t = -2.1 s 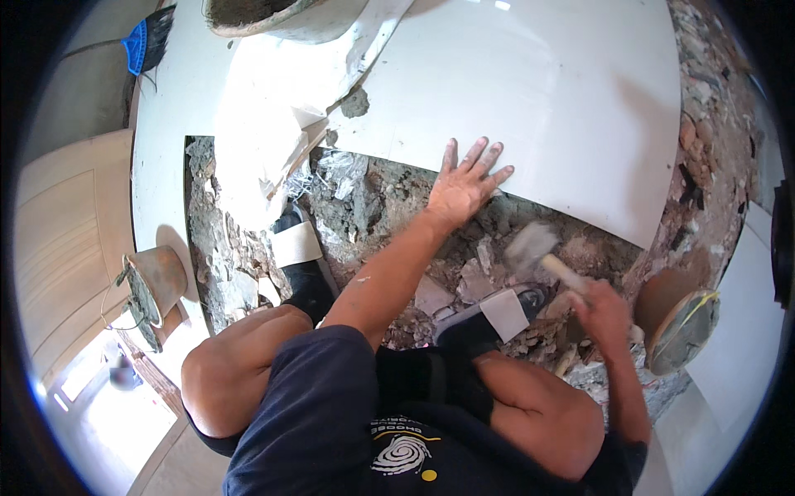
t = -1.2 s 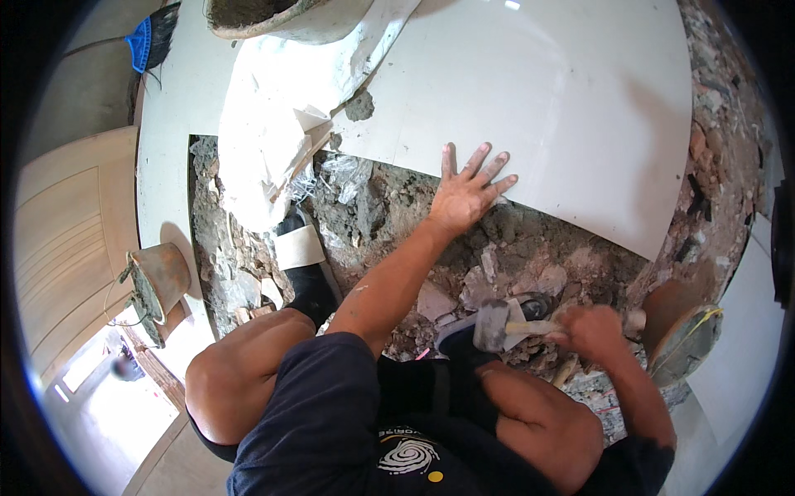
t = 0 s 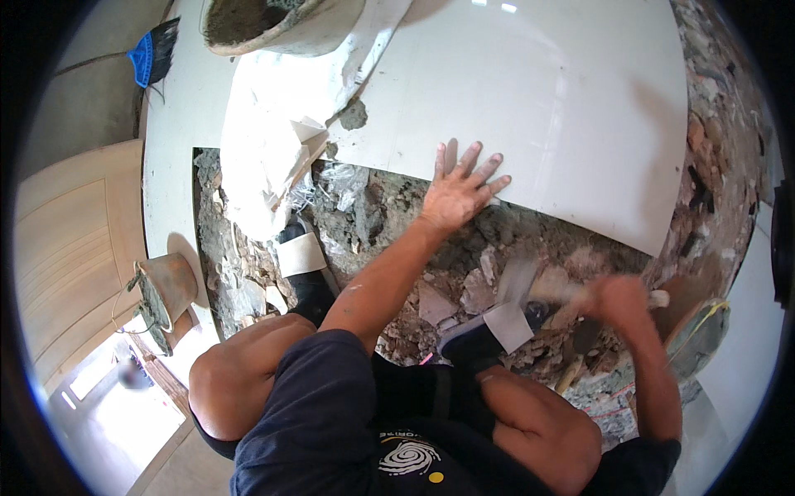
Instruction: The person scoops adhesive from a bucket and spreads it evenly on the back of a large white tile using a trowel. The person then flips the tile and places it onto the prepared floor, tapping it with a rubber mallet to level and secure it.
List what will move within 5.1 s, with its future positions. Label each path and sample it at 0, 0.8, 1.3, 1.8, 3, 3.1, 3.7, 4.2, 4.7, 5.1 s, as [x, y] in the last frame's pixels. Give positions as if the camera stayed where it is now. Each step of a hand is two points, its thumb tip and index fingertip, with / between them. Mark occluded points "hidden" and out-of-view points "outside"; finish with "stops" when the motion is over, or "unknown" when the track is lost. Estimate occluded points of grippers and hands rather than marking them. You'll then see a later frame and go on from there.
rubber mallet with wooden handle: [544, 289] [562, 260] [537, 297] [603, 241] [649, 51] [617, 34] outside outside [621, 91] [632, 209]
left hand: [488, 199]/[511, 181] [486, 201]/[511, 183] [478, 201]/[509, 181] [562, 105]/[546, 63] outside outside outside outside outside [462, 67]/[435, 27]
right hand: [576, 309]/[598, 300] [581, 304]/[602, 295] [566, 325]/[586, 312] [584, 284]/[583, 277] [628, 90]/[636, 87] [615, 84]/[624, 82] [578, 42]/[590, 51] [542, 13]/[557, 28] [615, 144]/[618, 154] [602, 262]/[595, 268]

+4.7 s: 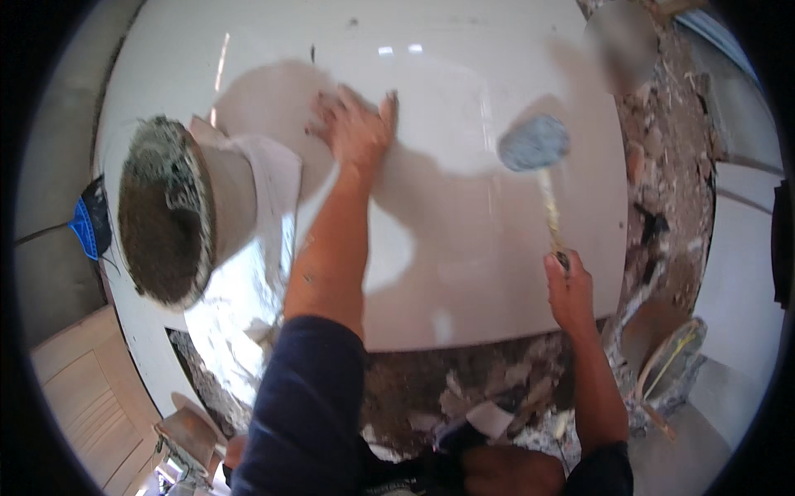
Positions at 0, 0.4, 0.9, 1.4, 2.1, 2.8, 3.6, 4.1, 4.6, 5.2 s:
rubber mallet with wooden handle: [547, 186] [577, 297] [544, 293] [560, 286] [589, 211] [607, 99] [595, 109] [562, 128] [519, 72] [488, 122]
left hand: [390, 103]/[334, 89] [375, 220]/[334, 180] [354, 289]/[323, 254] [330, 335]/[318, 311] [535, 222]/[530, 169] [538, 196]/[528, 131] [538, 192]/[530, 130] [398, 148]/[340, 125] [395, 141]/[331, 126] [355, 257]/[323, 222]
right hand: [546, 259]/[552, 258] [555, 356]/[552, 356] [528, 350]/[524, 355] [540, 344]/[542, 336] [583, 272]/[586, 270] [601, 151]/[606, 162] [588, 167]/[591, 180] [567, 200]/[567, 202] [519, 141]/[531, 150] [501, 179]/[512, 179]

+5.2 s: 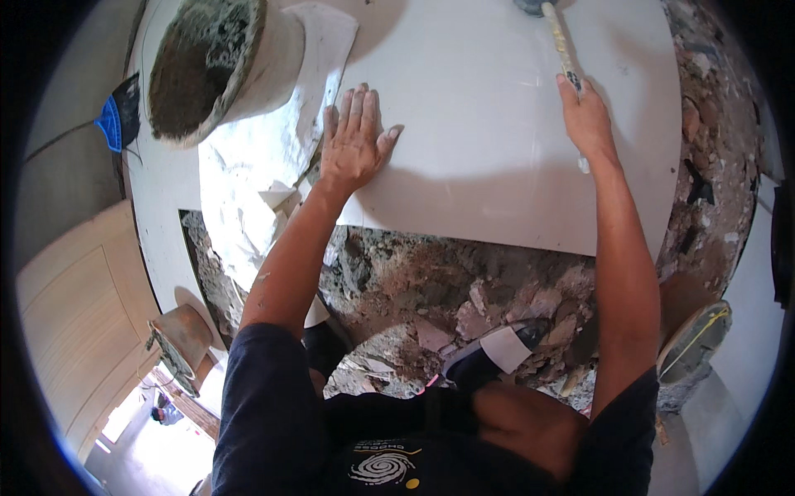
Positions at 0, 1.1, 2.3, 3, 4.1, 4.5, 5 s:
rubber mallet with wooden handle: [553, 25] [571, 51] [609, 292] [602, 292] [582, 333] [578, 287] [677, 194]
left hand: [397, 128]/[369, 90] [369, 212]/[379, 224] [371, 211]/[384, 219] [378, 215]/[383, 219] [368, 212]/[379, 222] [367, 211]/[379, 219] [424, 228]/[421, 215]
right hand: [562, 76]/[571, 88] [580, 116]/[591, 124] [641, 330]/[656, 308] [638, 336]/[650, 311] [624, 366]/[639, 348] [623, 328]/[641, 310] [655, 252]/[655, 245]

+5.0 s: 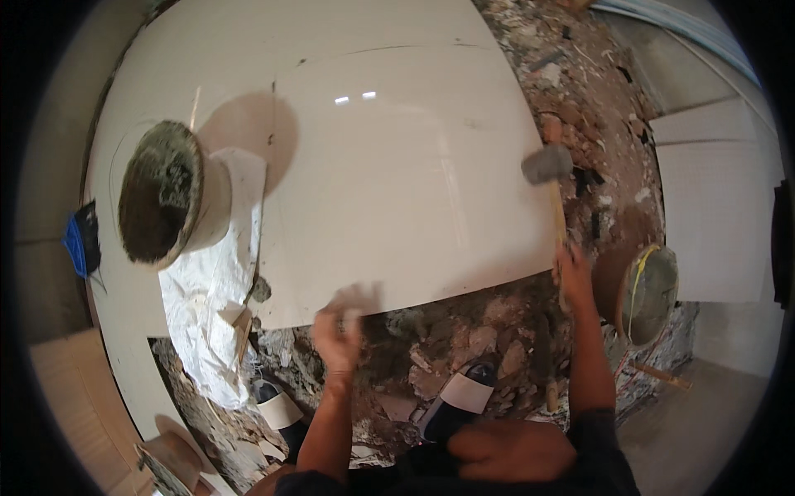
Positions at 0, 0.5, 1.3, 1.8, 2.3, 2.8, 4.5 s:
rubber mallet with wooden handle: [554, 196] [552, 126] [554, 139] [563, 175] [544, 211] [454, 182] [425, 184]
left hand: [352, 315]/[347, 306] [422, 313]/[426, 269] [430, 312]/[435, 265] [434, 308]/[437, 262] [425, 310]/[432, 263] [417, 309]/[423, 262] [315, 303]/[311, 269]
right hand: [556, 252]/[557, 247] [551, 151]/[558, 145] [557, 164]/[561, 157] [561, 201]/[565, 194] [541, 262]/[551, 253] [448, 230]/[458, 213] [540, 411]/[558, 401]

